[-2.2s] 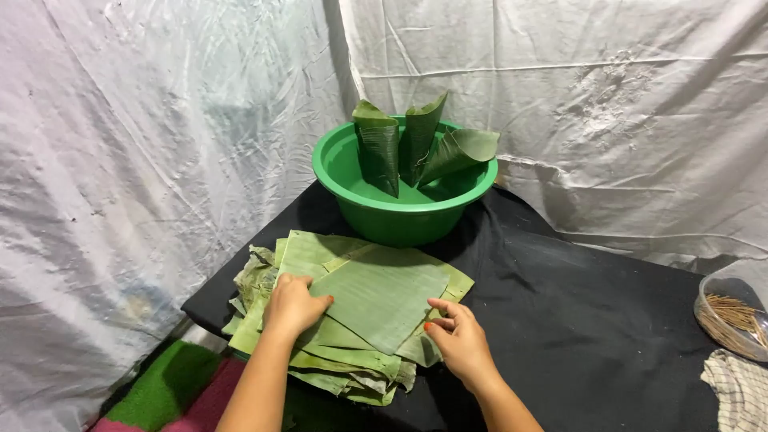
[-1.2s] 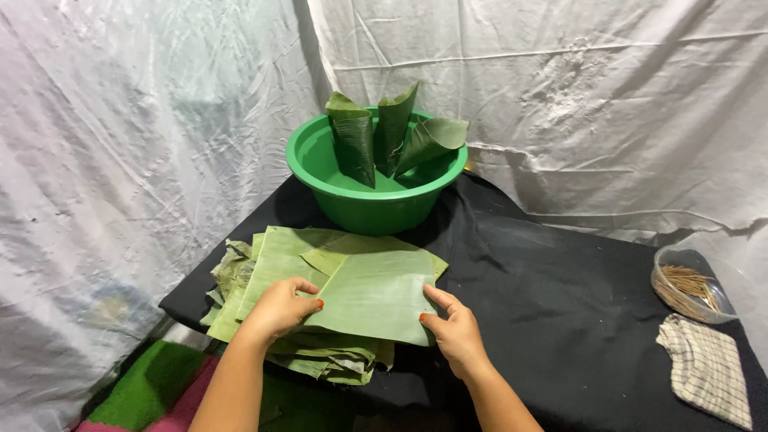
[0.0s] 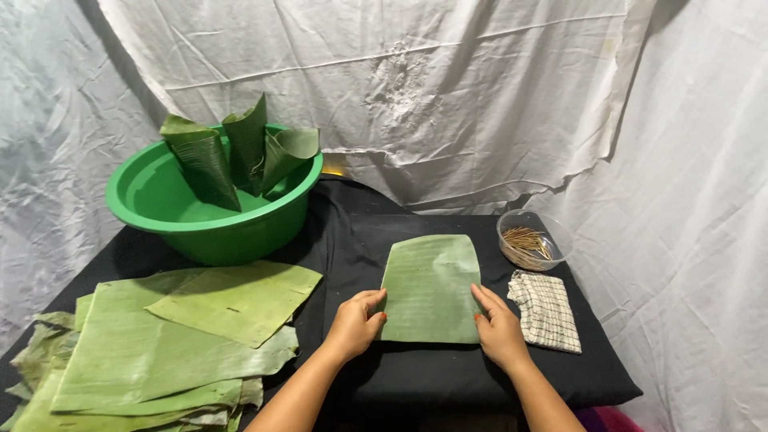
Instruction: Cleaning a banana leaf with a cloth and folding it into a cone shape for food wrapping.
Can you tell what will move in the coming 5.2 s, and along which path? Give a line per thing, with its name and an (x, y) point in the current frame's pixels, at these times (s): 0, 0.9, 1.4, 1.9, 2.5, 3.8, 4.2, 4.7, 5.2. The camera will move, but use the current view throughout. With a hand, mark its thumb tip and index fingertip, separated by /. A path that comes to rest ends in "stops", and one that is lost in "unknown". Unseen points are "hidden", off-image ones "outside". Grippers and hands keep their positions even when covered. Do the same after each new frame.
white checkered cloth: (545, 310) (544, 307) (546, 303) (462, 296) (428, 308) (465, 302) (419, 297) (461, 289) (415, 282)
right hand: (480, 315)/(472, 286) (517, 303)/(530, 281) (526, 299)/(529, 280) (454, 302)/(454, 276) (411, 314)/(413, 287) (444, 301)/(452, 278) (397, 303)/(402, 278) (442, 288)/(449, 265) (393, 285)/(397, 261)

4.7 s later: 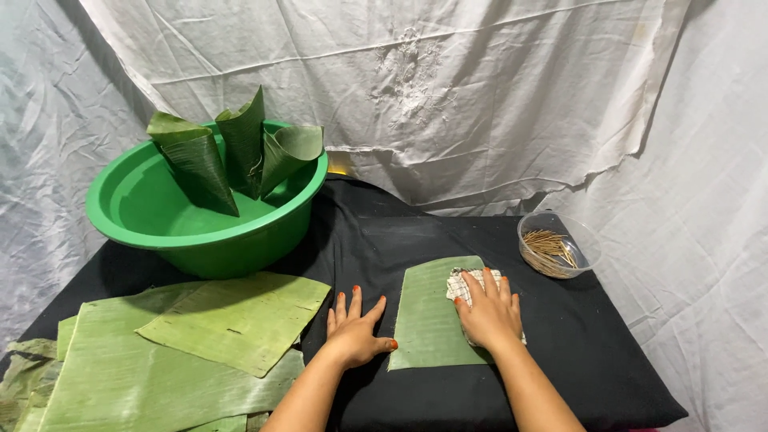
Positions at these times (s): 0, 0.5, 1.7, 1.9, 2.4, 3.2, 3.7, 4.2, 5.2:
white checkered cloth: (482, 301) (432, 295) (454, 299) (469, 299) (439, 317) (432, 329) (487, 331) (437, 335) (452, 334)
left hand: (394, 346)/(383, 298) (394, 345)/(383, 298) (394, 344)/(397, 310) (393, 345)/(397, 311) (394, 346)/(398, 311) (395, 345)/(395, 309) (394, 346)/(389, 303) stops
right hand: (460, 299)/(466, 273) (407, 297)/(409, 269) (432, 299)/(436, 270) (447, 297)/(452, 272) (418, 324)/(419, 293) (406, 337)/(408, 304) (467, 332)/(470, 301) (414, 343)/(413, 311) (432, 337)/(434, 307)

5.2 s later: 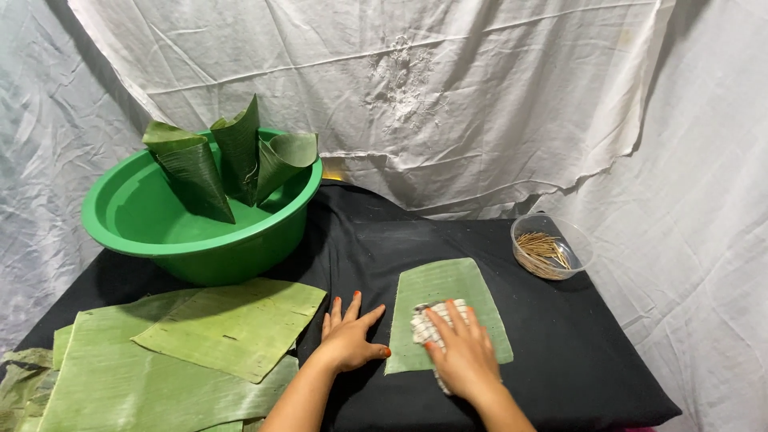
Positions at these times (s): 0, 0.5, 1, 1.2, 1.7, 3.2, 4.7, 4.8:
white checkered cloth: (448, 336) (465, 314) (451, 329) (451, 329) (449, 326) (426, 329) (432, 324) (442, 323)
left hand: (387, 353)/(383, 306) (387, 354)/(383, 307) (387, 353)/(383, 306) (387, 353)/(383, 306) (481, 344)/(471, 311) (467, 342)/(458, 307) (468, 333)/(461, 300) (476, 330)/(468, 299)
right hand: (427, 340)/(429, 310) (455, 315)/(459, 285) (495, 321)/(490, 296) (492, 327)/(487, 304) stops

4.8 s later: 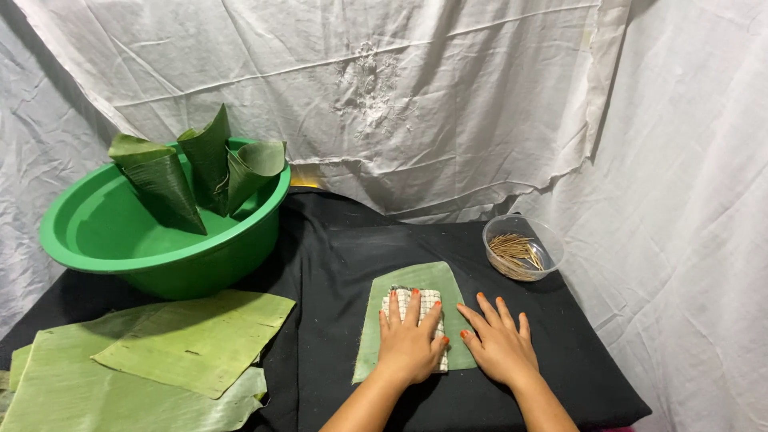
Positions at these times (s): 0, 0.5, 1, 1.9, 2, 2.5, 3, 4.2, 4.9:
white checkered cloth: (415, 329) (394, 319) (418, 319) (407, 302) (412, 306) (384, 310) (414, 334) (384, 344) (326, 317)
left hand: (444, 335)/(439, 303) (421, 324)/(414, 293) (449, 324)/(438, 294) (440, 307)/(428, 277) (444, 311)/(433, 284) (413, 316)/(405, 287) (449, 345)/(439, 309) (411, 357)/(408, 328) (342, 327)/(348, 298)

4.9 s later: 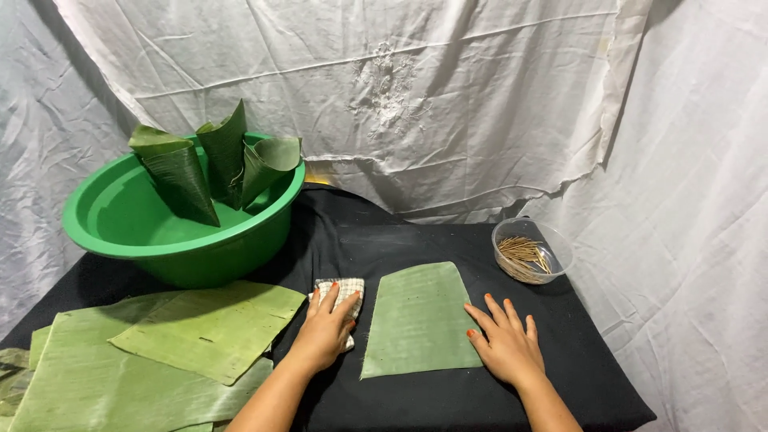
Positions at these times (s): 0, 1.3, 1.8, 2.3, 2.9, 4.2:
trimmed green banana leaf piece: (421, 320) (425, 314) (423, 309) (422, 302) (436, 332) (427, 325)
left hand: (350, 322)/(357, 294) (376, 339)/(378, 333) (373, 341)/(376, 330) (372, 337)/(372, 335) (367, 304)/(374, 305) (370, 303)/(355, 270)
right hand: (472, 332)/(467, 306) (472, 330)/(471, 305) (470, 352)/(451, 333) (472, 335)/(459, 323) (511, 325)/(503, 320) (464, 283)/(464, 268)

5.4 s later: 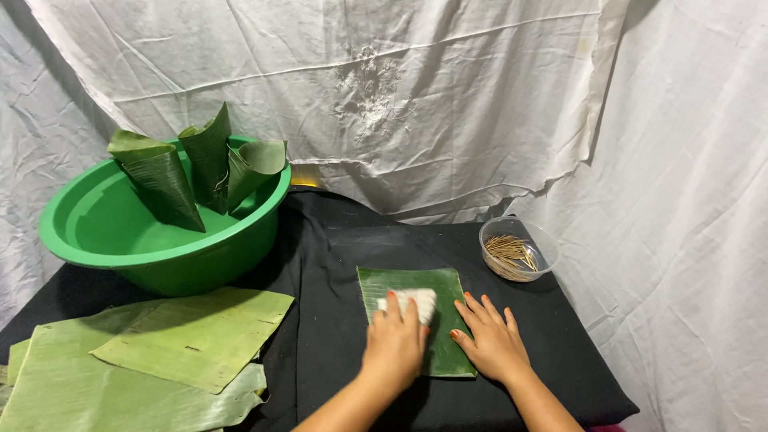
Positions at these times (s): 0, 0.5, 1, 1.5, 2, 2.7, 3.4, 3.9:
white checkered cloth: (404, 322) (412, 325) (379, 308) (394, 297) (392, 299) (378, 307) (385, 323) (400, 327)
left hand: (424, 329)/(408, 299) (445, 333)/(439, 303) (407, 306)/(397, 281) (422, 295)/(410, 270) (416, 293)/(407, 272) (403, 305)/(394, 280) (418, 325)/(400, 293) (431, 332)/(416, 296)

